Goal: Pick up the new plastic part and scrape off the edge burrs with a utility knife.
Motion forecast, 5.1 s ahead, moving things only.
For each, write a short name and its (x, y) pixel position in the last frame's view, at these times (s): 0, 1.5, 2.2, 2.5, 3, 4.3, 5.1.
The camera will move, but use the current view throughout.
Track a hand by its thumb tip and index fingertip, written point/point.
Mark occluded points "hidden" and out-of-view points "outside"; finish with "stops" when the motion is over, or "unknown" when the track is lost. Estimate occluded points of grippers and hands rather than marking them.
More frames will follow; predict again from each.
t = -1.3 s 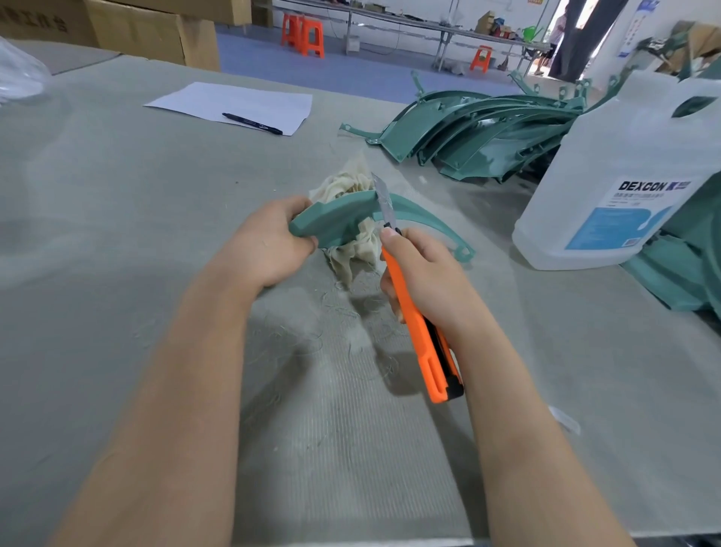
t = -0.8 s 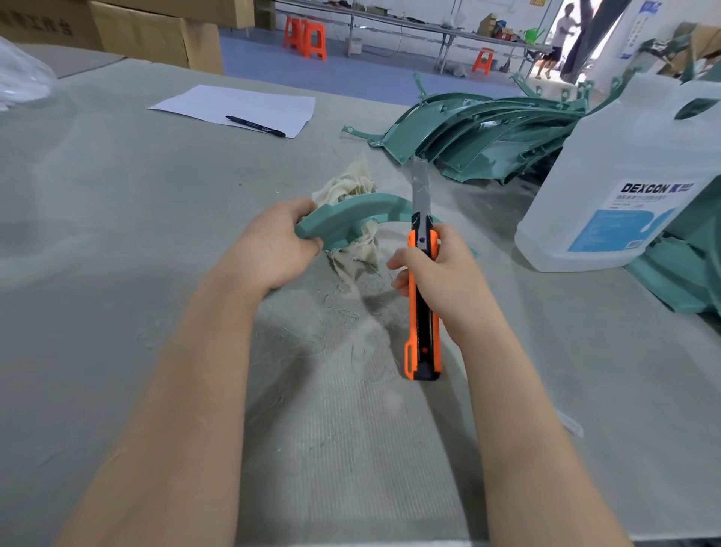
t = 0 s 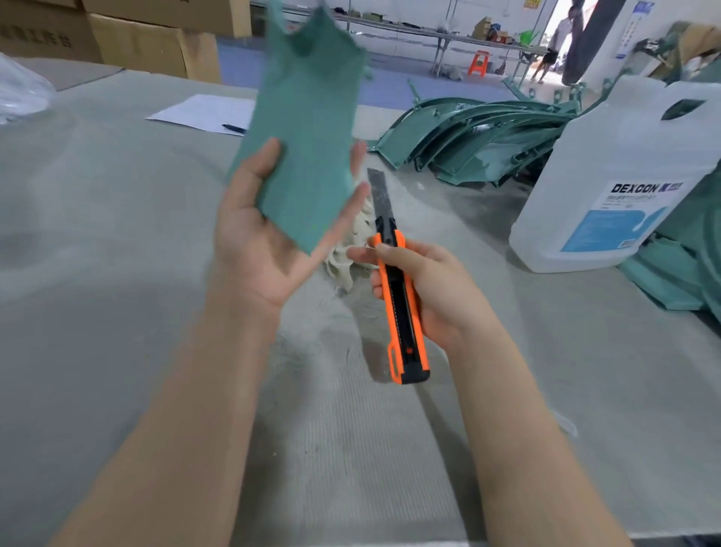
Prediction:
green curved plastic part: (306, 135) (366, 218) (325, 197) (330, 203) (320, 196) (248, 142) (258, 136)
orange utility knife: (399, 299) (447, 264) (440, 288) (436, 290) (393, 302) (384, 295) (387, 286)
left hand: (289, 150)/(324, 133) (353, 199)/(285, 176) (310, 188)/(319, 188) (314, 190)/(325, 187) (308, 187)/(319, 191) (268, 147)/(288, 142) (279, 145)/(300, 136)
right hand: (367, 255)/(361, 260) (429, 223)/(432, 213) (430, 207)/(420, 248) (422, 211)/(417, 251) (362, 234)/(370, 274) (380, 214)/(372, 257) (388, 206)/(381, 251)

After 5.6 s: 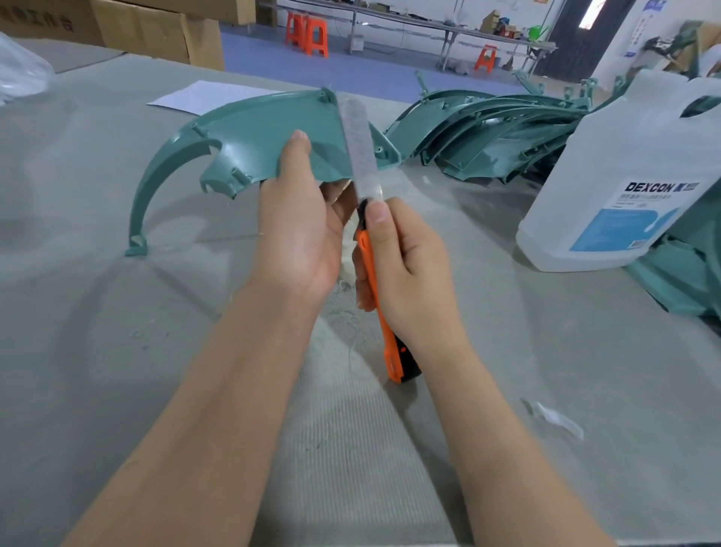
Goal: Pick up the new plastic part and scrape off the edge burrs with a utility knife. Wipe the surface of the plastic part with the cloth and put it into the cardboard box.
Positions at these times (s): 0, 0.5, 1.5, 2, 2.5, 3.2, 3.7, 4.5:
green curved plastic part: (276, 133) (325, 144) (316, 150) (332, 157) (326, 163) (332, 179) (319, 166) (257, 109)
orange utility knife: (377, 282) (433, 278) (422, 280) (407, 290) (393, 298) (384, 295) (455, 296) (462, 300)
off-white cloth: (347, 265) (347, 265) (347, 265) (347, 265) (347, 265) (347, 265) (347, 265) (343, 205)
left hand: (309, 136)/(335, 144) (383, 154)/(407, 173) (305, 138)/(311, 136) (322, 148)/(332, 152) (326, 151)/(335, 161) (341, 161)/(358, 162) (315, 155)/(318, 157) (252, 125)/(247, 116)
right hand: (375, 200)/(371, 247) (426, 193)/(429, 203) (421, 196)/(404, 236) (394, 199)/(387, 246) (371, 212)/(366, 259) (364, 208)/(363, 259) (464, 210)/(446, 236) (365, 181)/(359, 185)

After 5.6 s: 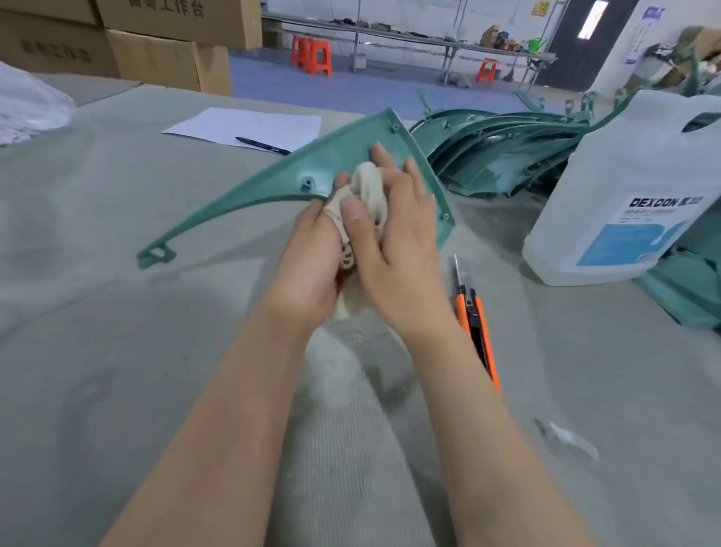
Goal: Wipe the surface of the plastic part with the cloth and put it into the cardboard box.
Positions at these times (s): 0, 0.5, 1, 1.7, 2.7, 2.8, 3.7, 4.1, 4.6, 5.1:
green curved plastic part: (344, 158) (349, 173) (458, 181) (362, 188) (368, 210) (358, 204) (424, 228) (407, 278) (359, 238) (393, 219)
off-white cloth: (360, 214) (368, 226) (485, 250) (404, 245) (414, 245) (404, 221) (451, 261) (496, 264) (383, 164) (443, 213)
left hand: (345, 178)/(372, 183) (362, 187)/(393, 186) (362, 181)/(378, 203) (343, 193)/(366, 194) (351, 202)/(364, 198) (356, 211)/(366, 200) (430, 242)/(432, 252) (420, 278)/(419, 279) (382, 224)/(386, 244) (397, 219)/(389, 252)
right hand: (354, 196)/(358, 178) (385, 188)/(393, 144) (510, 207)/(486, 232) (417, 181)/(423, 196) (426, 216)/(430, 183) (408, 219)/(414, 190) (479, 186)/(465, 207) (510, 231)/(500, 232) (395, 150)/(366, 128) (487, 190)/(455, 205)

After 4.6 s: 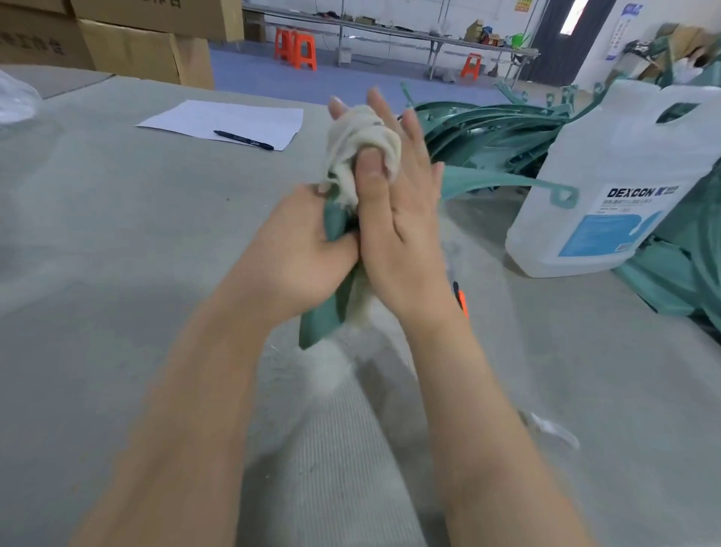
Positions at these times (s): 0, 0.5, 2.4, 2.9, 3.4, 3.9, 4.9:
green curved plastic part: (336, 231) (369, 211) (255, 151) (316, 159) (345, 201) (334, 182) (332, 180)
off-white cloth: (355, 152) (422, 205) (296, 212) (377, 213) (406, 207) (426, 252) (408, 193)
left hand: (359, 217)/(363, 237) (373, 211)/(365, 245) (243, 159)/(274, 152) (321, 186)/(344, 177) (344, 210)/(351, 196) (315, 180)/(328, 167) (319, 175)/(356, 166)
right hand: (368, 139)/(339, 117) (467, 181)/(436, 197) (329, 237)/(318, 233) (391, 180)/(379, 199) (398, 204)/(394, 194) (419, 190)/(394, 215) (417, 177)/(423, 132)

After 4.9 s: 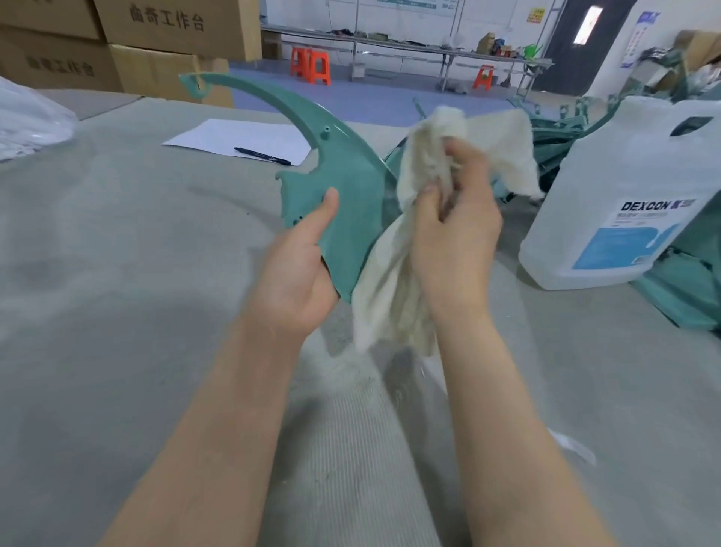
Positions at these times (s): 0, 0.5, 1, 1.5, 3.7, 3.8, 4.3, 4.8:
green curved plastic part: (349, 197) (349, 197) (349, 197) (369, 159) (377, 298) stops
off-white cloth: (422, 209) (406, 211) (391, 214) (277, 226) (487, 199) (474, 211) (447, 237) (453, 239)

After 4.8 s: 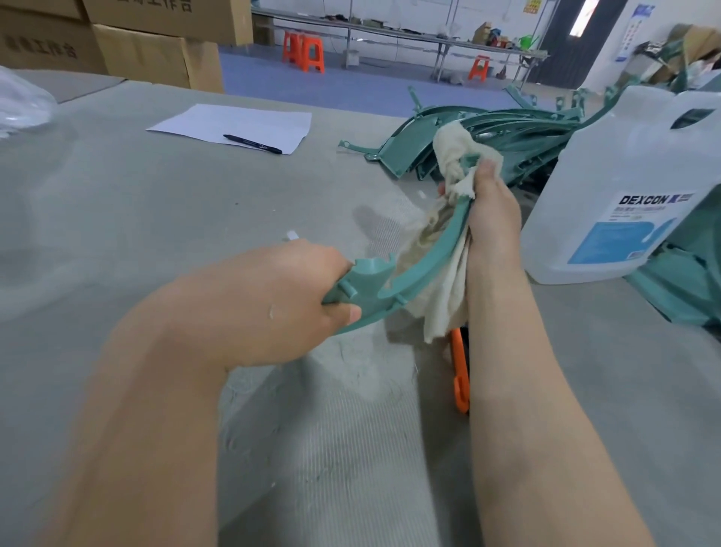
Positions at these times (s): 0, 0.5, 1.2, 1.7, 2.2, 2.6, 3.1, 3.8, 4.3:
green curved plastic part: (372, 291) (307, 192) (338, 205) (300, 174) (346, 211) (345, 233) (323, 215) (69, 127) hidden
off-white cloth: (448, 231) (440, 264) (384, 259) (355, 314) (414, 332) (411, 311) (431, 274) (392, 281) hidden
left hand: (363, 295)/(325, 304) (326, 150)/(319, 153) (307, 181)/(360, 187) (254, 115)/(347, 158) (309, 211)/(337, 203) (320, 205)/(342, 208) (300, 181)/(342, 191) outside/(25, 89) unknown
right hand: (481, 159)/(452, 173) (471, 191)/(466, 190) (402, 199)/(390, 198) (304, 216)/(305, 203) (395, 198)/(385, 229) (440, 181)/(422, 211) (360, 228)/(344, 201) (202, 137)/(200, 129) unknown

